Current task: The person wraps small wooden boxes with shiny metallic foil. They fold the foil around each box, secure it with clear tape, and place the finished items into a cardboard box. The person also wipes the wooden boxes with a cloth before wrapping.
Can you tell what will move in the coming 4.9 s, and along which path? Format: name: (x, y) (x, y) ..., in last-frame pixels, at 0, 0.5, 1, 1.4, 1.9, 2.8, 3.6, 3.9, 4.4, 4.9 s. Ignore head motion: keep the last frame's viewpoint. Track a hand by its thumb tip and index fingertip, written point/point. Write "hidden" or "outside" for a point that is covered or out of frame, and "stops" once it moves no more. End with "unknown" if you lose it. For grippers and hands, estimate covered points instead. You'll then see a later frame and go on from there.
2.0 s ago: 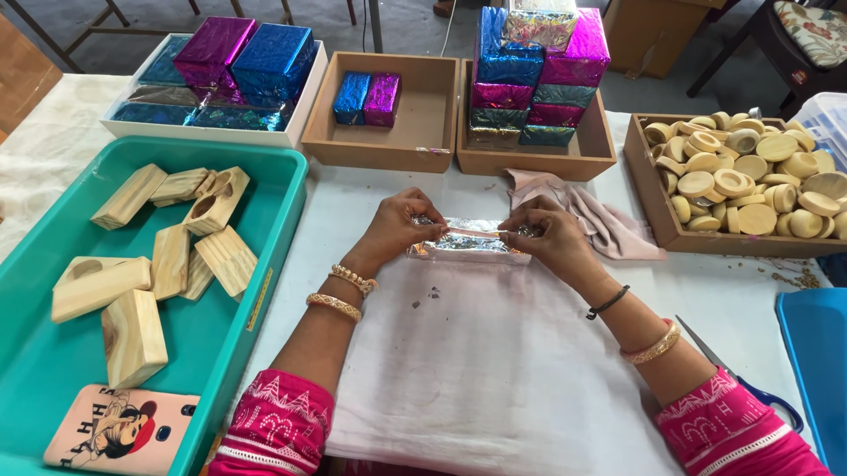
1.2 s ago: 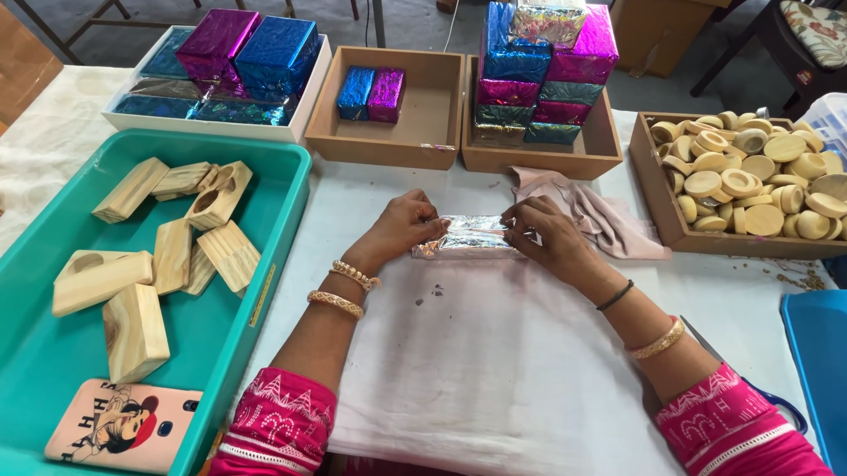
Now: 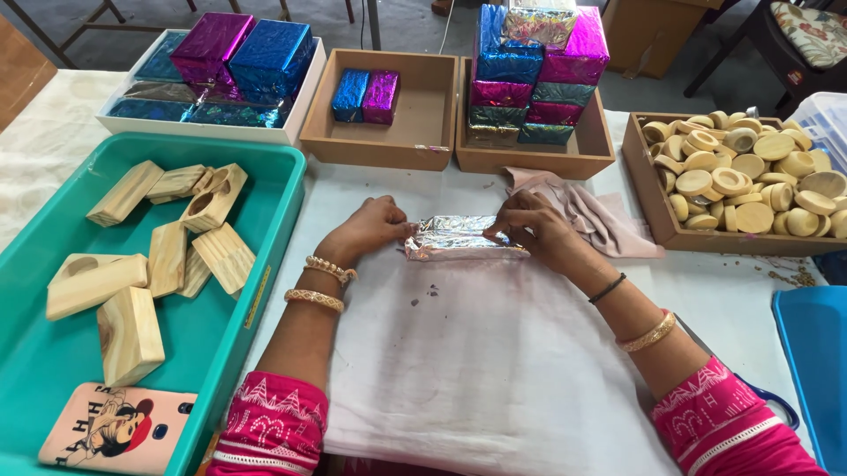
silver foil-wrapped wooden box: (466, 237) (475, 238) (478, 235) (478, 235) (479, 235) (480, 239) (489, 234) stops
left hand: (413, 226)/(402, 230) (461, 243)/(464, 243) (460, 245)/(467, 241) (462, 246)/(472, 233) (464, 249)/(473, 231) (466, 260)/(475, 238) stops
right hand: (502, 237)/(487, 232) (505, 238)/(490, 231) (522, 216)/(515, 214) (518, 228)/(513, 222) (514, 234)/(520, 238) (560, 242)/(566, 235) outside outside outside outside

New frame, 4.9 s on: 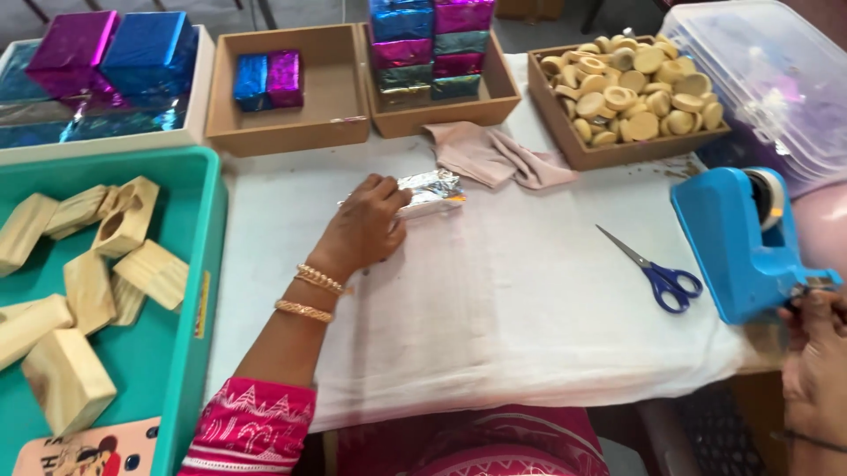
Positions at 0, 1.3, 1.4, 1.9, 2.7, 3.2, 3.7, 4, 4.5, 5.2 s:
silver foil-wrapped wooden box: (417, 194) (410, 205) (411, 205) (414, 202) (414, 196) (412, 192) (396, 158) (407, 149) (421, 158) (406, 183)
pale pink cloth: (496, 156) (496, 156) (496, 156) (496, 156) (496, 156) (472, 155) (514, 152) stops
strip of clear tape: (803, 294) (403, 185) (404, 185) (410, 184) hidden hidden hidden hidden hidden hidden
left hand: (399, 220)/(408, 196) (399, 230)/(402, 203) (399, 229)/(401, 204) (398, 230)/(402, 203) (399, 229)/(398, 205) (402, 215)/(391, 168) (395, 188)/(364, 142) (411, 187)/(367, 141) (415, 204)/(402, 179) (420, 196)/(400, 162)
right hand: (810, 304)/(809, 310) (410, 189)/(424, 185) (409, 189)/(423, 186) (415, 187)/(422, 182) (428, 174)/(431, 162) (461, 158)/(468, 159) (415, 198)/(429, 214) (423, 145)/(412, 143) (431, 165)/(433, 149) (422, 203)/(415, 180)

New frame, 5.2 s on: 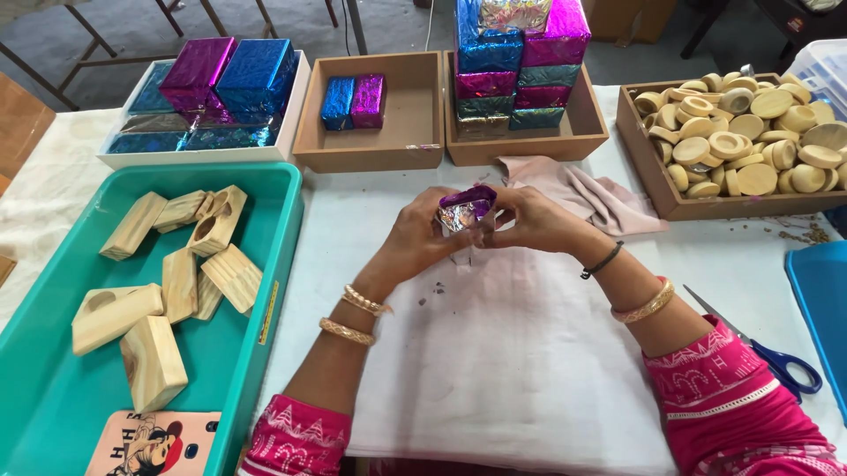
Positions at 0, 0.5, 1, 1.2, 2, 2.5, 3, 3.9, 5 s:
silver foil-wrapped wooden box: (466, 222) (463, 234) (464, 236) (465, 236) (464, 239) (462, 239) (463, 239) (469, 236) (475, 225)
left hand: (478, 238)/(462, 201) (463, 211)/(455, 209) (467, 209)/(465, 203) (468, 209)/(467, 200) (465, 206)/(469, 195) (454, 197)/(461, 194) (446, 223)/(423, 225) (455, 219)/(450, 209) (474, 248)/(470, 212)
right hand: (480, 245)/(476, 219) (473, 222)/(479, 195) (476, 206)/(483, 175) (476, 203)/(482, 172) (473, 211)/(486, 186) (468, 213)/(476, 199) (475, 217)/(467, 205) (470, 212)/(466, 187) (472, 183)/(474, 167)

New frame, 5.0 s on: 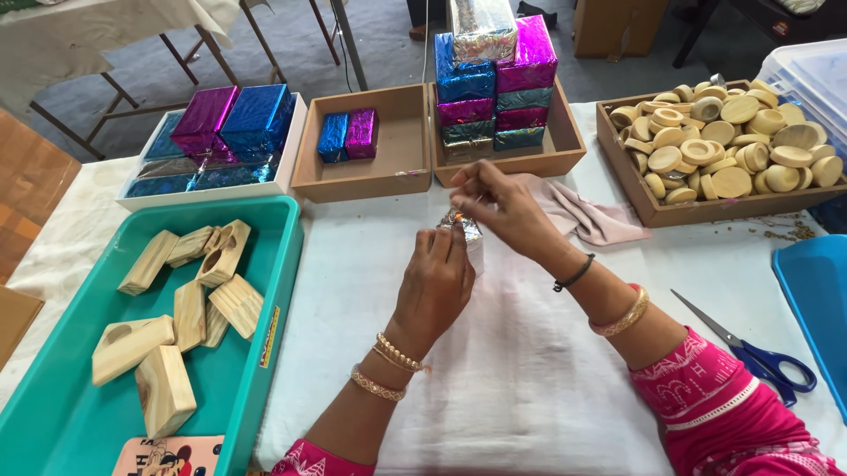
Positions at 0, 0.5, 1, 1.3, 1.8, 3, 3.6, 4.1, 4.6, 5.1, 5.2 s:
left hand: (466, 260)/(460, 226) (465, 260)/(459, 230) (461, 252)/(455, 224) (461, 246)/(445, 208) (460, 243)/(458, 225) (455, 248)/(454, 231) (459, 251)/(460, 233) (457, 251)/(458, 233) (455, 249)/(456, 232) stops
right hand: (460, 198)/(461, 183) (459, 216)/(458, 198) (462, 226)/(464, 207) (461, 232)/(461, 210) (474, 228)/(472, 209) outside outside outside outside outside outside

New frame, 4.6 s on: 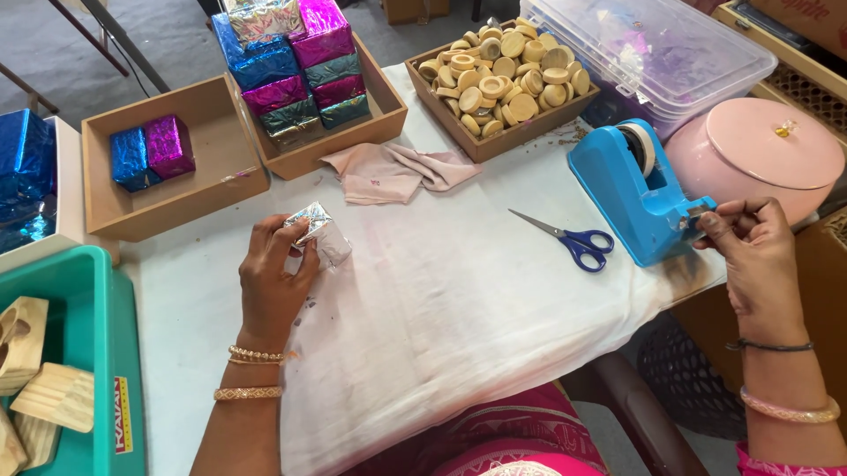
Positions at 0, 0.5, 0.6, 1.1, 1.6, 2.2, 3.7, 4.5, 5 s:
silver foil-wrapped wooden box: (322, 234) (315, 235) (315, 236) (314, 236) (304, 233) (303, 235) (308, 227) (307, 235) (308, 221)
strip of clear tape: (701, 216) (712, 213) (686, 213) (529, 215) (306, 217) (298, 221) (308, 211) (301, 219) (313, 209)
right hand: (709, 215)/(726, 214) (717, 227)/(722, 229) (717, 231)/(720, 232) (531, 250)/(542, 233) (311, 219)/(313, 202) (301, 221)/(305, 209) (309, 209)/(310, 187) (299, 230)/(308, 206) (318, 200)/(316, 191)

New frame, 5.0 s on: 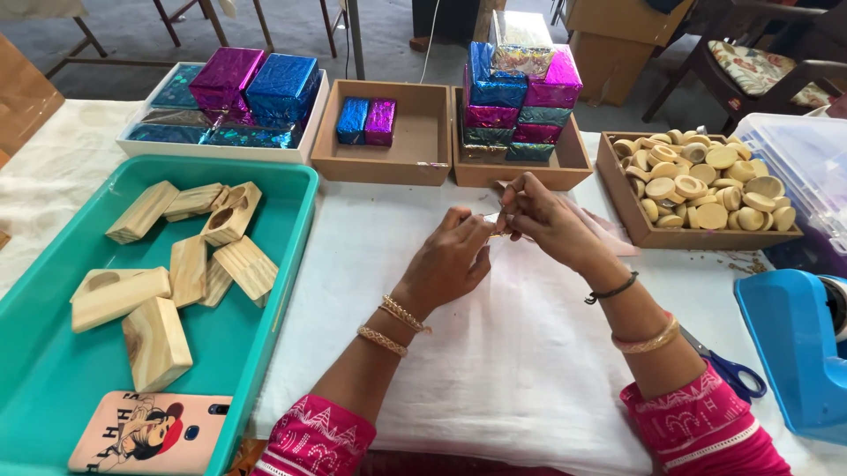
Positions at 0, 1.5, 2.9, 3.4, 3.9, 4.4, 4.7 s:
silver foil-wrapped wooden box: (492, 225) (493, 231) (490, 230) (488, 231) (493, 235) (452, 198) (468, 197)
left hand: (484, 247)/(493, 225) (482, 228)/(485, 205) (482, 233)/(485, 205) (482, 235)/(488, 207) (500, 250)/(505, 205) (432, 191)/(416, 170) (451, 209)/(436, 188)
right hand: (507, 212)/(509, 204) (502, 216)/(505, 217) (497, 220)/(502, 204) (490, 219)/(499, 217) (513, 200)/(504, 221) (518, 203)/(506, 188) (483, 211)/(490, 163)

